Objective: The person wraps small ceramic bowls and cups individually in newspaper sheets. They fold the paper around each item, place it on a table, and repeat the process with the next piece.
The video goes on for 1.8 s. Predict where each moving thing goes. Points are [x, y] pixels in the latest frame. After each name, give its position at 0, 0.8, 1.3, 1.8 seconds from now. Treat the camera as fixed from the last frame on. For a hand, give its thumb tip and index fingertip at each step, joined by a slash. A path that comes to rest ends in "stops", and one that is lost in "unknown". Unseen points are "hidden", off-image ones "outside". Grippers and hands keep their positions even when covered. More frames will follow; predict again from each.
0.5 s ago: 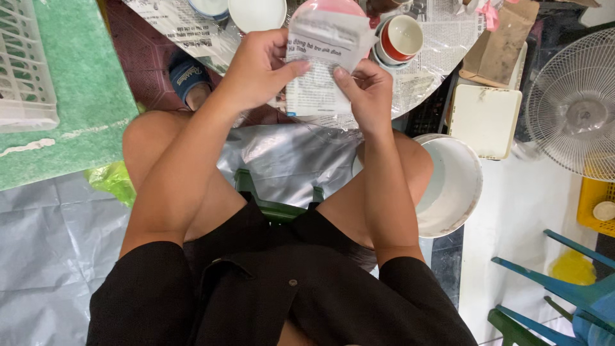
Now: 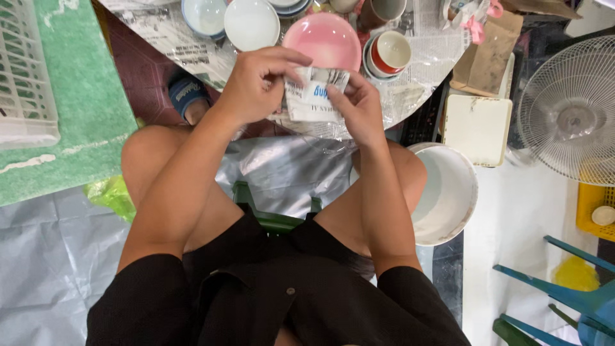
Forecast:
folded newspaper sheet: [315, 94] [319, 98] [294, 112] [209, 43]
left hand: [279, 76]/[303, 77] [308, 73]/[307, 67] [300, 92]/[290, 86] [153, 28]/[157, 42]
right hand: [329, 86]/[328, 70] [342, 82]/[341, 79] [313, 98]/[315, 96] [278, 141]/[279, 144]

